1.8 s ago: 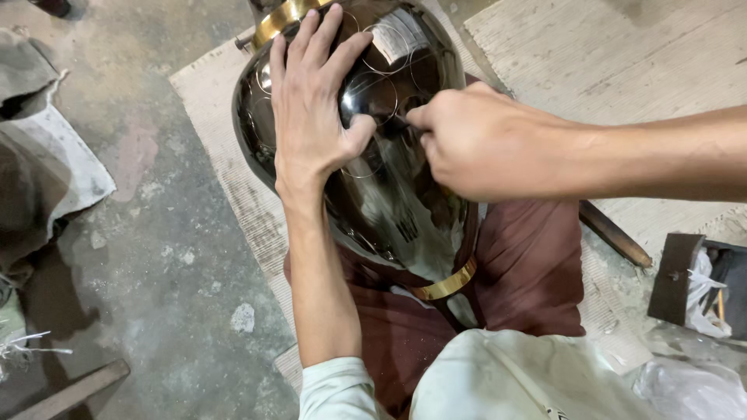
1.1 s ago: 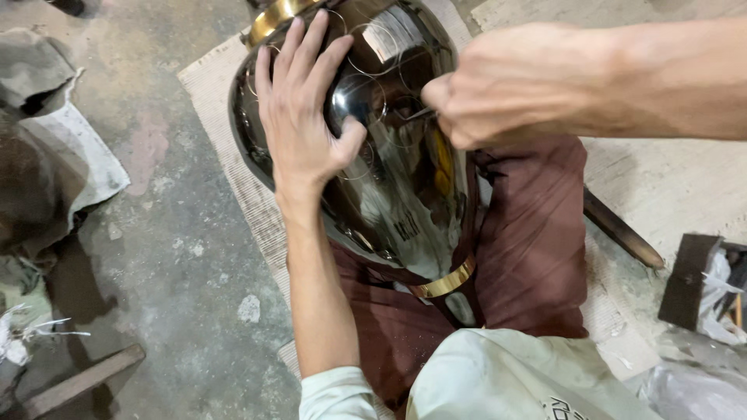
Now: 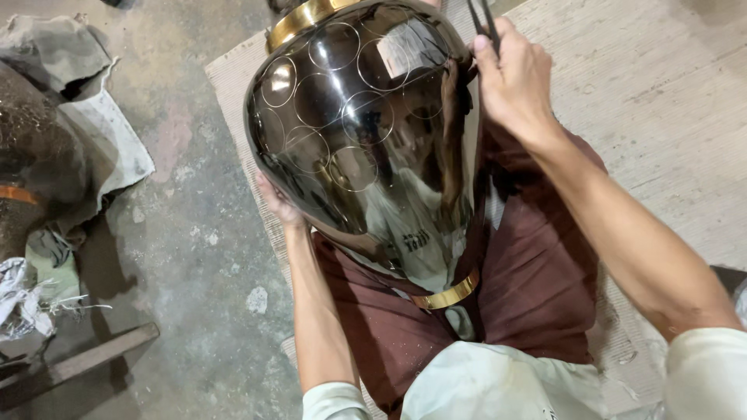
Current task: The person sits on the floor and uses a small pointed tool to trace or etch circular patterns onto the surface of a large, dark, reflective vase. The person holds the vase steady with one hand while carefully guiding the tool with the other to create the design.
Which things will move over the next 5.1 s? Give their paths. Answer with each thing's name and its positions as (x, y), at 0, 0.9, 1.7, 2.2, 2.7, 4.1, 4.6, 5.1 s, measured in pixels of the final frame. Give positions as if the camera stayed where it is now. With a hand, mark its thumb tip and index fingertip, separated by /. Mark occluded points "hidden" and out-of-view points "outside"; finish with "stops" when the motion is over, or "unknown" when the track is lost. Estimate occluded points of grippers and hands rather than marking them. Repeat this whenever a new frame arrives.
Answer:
large dark glossy vase with brass bands: (378, 140) (361, 153) stops
dark metal divider compass: (487, 26) (453, 150) (445, 150) (447, 145) (408, 141) (404, 152) (416, 133) (396, 140)
left hand: (251, 167)/(270, 145) (418, 147)/(309, 104) (417, 148)/(313, 102) (416, 148)/(313, 100) (409, 146)/(312, 102) (335, 133)/(288, 70) (321, 119)/(280, 51) (323, 119)/(280, 51)
right hand: (477, 30)/(477, 47) (453, 178)/(445, 135) (445, 176)/(441, 133) (439, 170)/(443, 129) (439, 159)/(423, 141) (439, 135)/(398, 134) (461, 148)/(405, 122) (435, 140)/(400, 125)

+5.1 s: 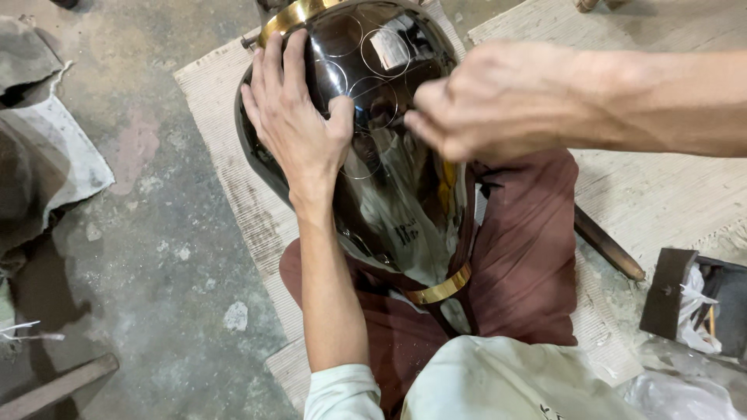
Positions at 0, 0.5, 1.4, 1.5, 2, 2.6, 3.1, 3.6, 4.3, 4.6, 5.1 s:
large dark glossy vase with brass bands: (369, 140) (368, 141) (368, 150) (368, 149) (366, 143) (376, 138) (378, 134) (384, 130) (380, 136) (378, 138) (373, 139)
dark metal divider compass: (413, 118) (431, 136) (433, 127) (429, 127) (415, 143) (431, 124) (494, 20) (466, 4) (478, 91) (464, 126) (466, 128)
left hand: (337, 102)/(295, 33) (335, 102)/(295, 33) (410, 127)/(375, 40) (377, 80)/outside (363, 89)/(332, 15) (363, 90)/(334, 21) (310, 135)/(247, 106) (294, 153)/(240, 112) (401, 151)/(326, 100) (420, 137)/(351, 69) (419, 142)/(354, 78)
right hand: (453, 116)/(416, 104) (479, 141)/(490, 163) (427, 117)/(422, 106) (441, 117)/(429, 110) (451, 161)/(421, 141) (477, 123)/(469, 109) (468, 5)/(472, 21) outside (491, 112)/(485, 70) (471, 145)/(464, 113) (468, 148)/(463, 116)

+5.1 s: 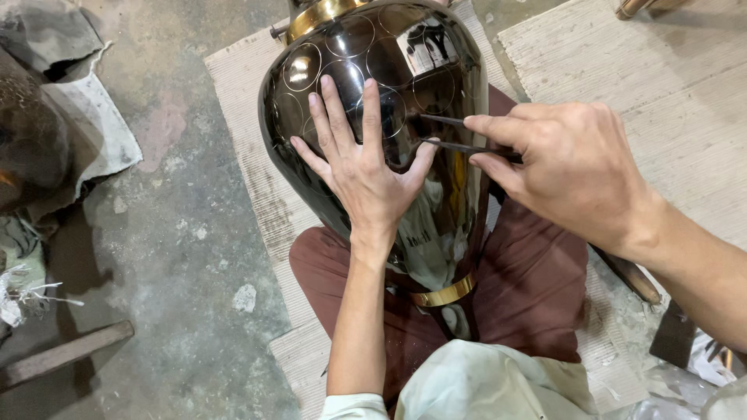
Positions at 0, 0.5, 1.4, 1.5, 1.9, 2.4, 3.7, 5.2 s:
large dark glossy vase with brass bands: (385, 140) (384, 140) (382, 143) (381, 144) (381, 144) (380, 145) (375, 150) (367, 152)
dark metal divider compass: (476, 138) (474, 137) (437, 129) (436, 130) (428, 134) (458, 137) (441, 131) (425, 137)
left hand: (431, 146)/(370, 80) (431, 146)/(371, 79) (427, 147)/(371, 83) (427, 145)/(370, 82) (423, 144)/(370, 82) (428, 147)/(369, 82) (345, 107)/(302, 41) (349, 102)/(340, 31)
right hand: (477, 158)/(474, 125) (469, 156)/(476, 122) (468, 136)/(446, 115) (471, 141)/(447, 118) (460, 149)/(443, 124) (471, 160)/(459, 117) (468, 150)/(435, 110) (432, 133)/(432, 124)

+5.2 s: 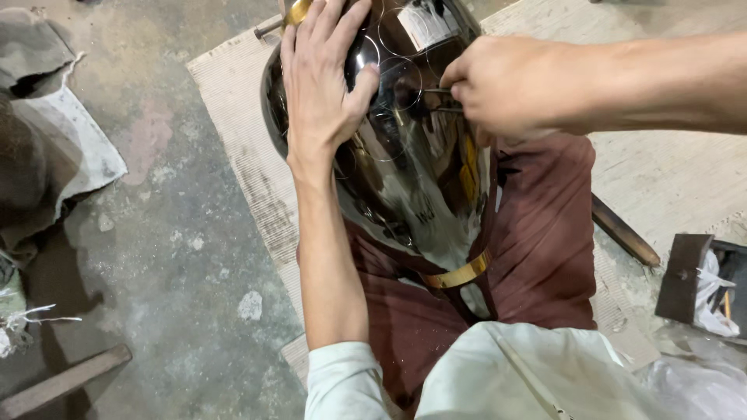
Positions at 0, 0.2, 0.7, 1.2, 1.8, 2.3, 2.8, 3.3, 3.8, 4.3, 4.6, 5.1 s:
large dark glossy vase with brass bands: (390, 124) (388, 122) (395, 125) (410, 112) (406, 117) (406, 115) (421, 108) (424, 103) (422, 101) (421, 102) (420, 104) (415, 107)
dark metal divider compass: (451, 100) (432, 100) (467, 103) (491, 112) outside (513, 1) (577, 68) (535, 81) (523, 80) (526, 80) (530, 80) (491, 79)
left hand: (369, 72)/outside (373, 74)/(362, 3) (374, 82)/(368, 4) (378, 123)/(324, 80) (328, 165)/(280, 147) (303, 166)/(285, 139) (430, 129)/(322, 107) (467, 101)/(371, 41) (462, 102)/(374, 40) stops
right hand: (462, 92)/(455, 88) (448, 115)/(448, 104) (513, 106)/(480, 105) (531, 117)/(474, 61) (485, 1)/(479, 14) (499, 14)/(494, 10) (569, 87)/(575, 31) (542, 97)/(530, 60) (529, 99)/(515, 66) (527, 101)/(520, 61) (527, 100)/(523, 62) (525, 80)/(496, 67)

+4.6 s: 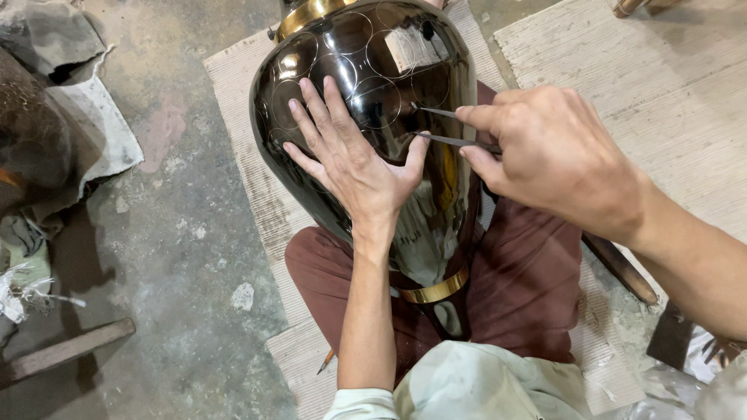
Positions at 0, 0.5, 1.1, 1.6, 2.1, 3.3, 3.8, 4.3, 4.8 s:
dark metal divider compass: (469, 131) (434, 125) (433, 126) (406, 121) (427, 143) (400, 151) (436, 120) (483, 35) (483, 21)
left hand: (422, 136)/(323, 81) (423, 138)/(320, 81) (422, 139)/(324, 81) (344, 104)/(302, 36) (342, 102)/(302, 39) (342, 96)/(337, 21) (309, 84)/(307, 38) (284, 158)/(250, 137) (258, 156)/(250, 127)
right hand: (465, 149)/(462, 113) (465, 129)/(440, 113) (475, 132)/(440, 111) (437, 131)/(427, 112) (464, 149)/(484, 177) (447, 175)/(424, 148) (487, 108)/(476, 95) (479, 49)/(474, 45) (471, 34)/(477, 36)

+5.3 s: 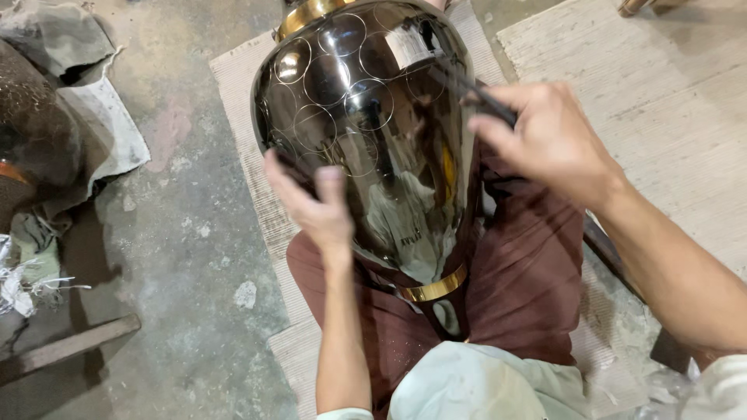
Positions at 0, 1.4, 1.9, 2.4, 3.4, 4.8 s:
dark metal divider compass: (481, 97) (459, 126) (421, 123) (442, 120) (450, 124) hidden
left hand: (328, 164)/(263, 151) (425, 130)/(332, 87) (419, 135)/(332, 89) (418, 134)/(331, 89) (420, 133)/(331, 91) (407, 144)/(346, 72)
right hand: (482, 127)/(475, 102) (452, 153)/(454, 110) (448, 122)/(434, 111) (449, 131)/(444, 105) (448, 141)/(453, 104) (439, 124)/(474, 142)

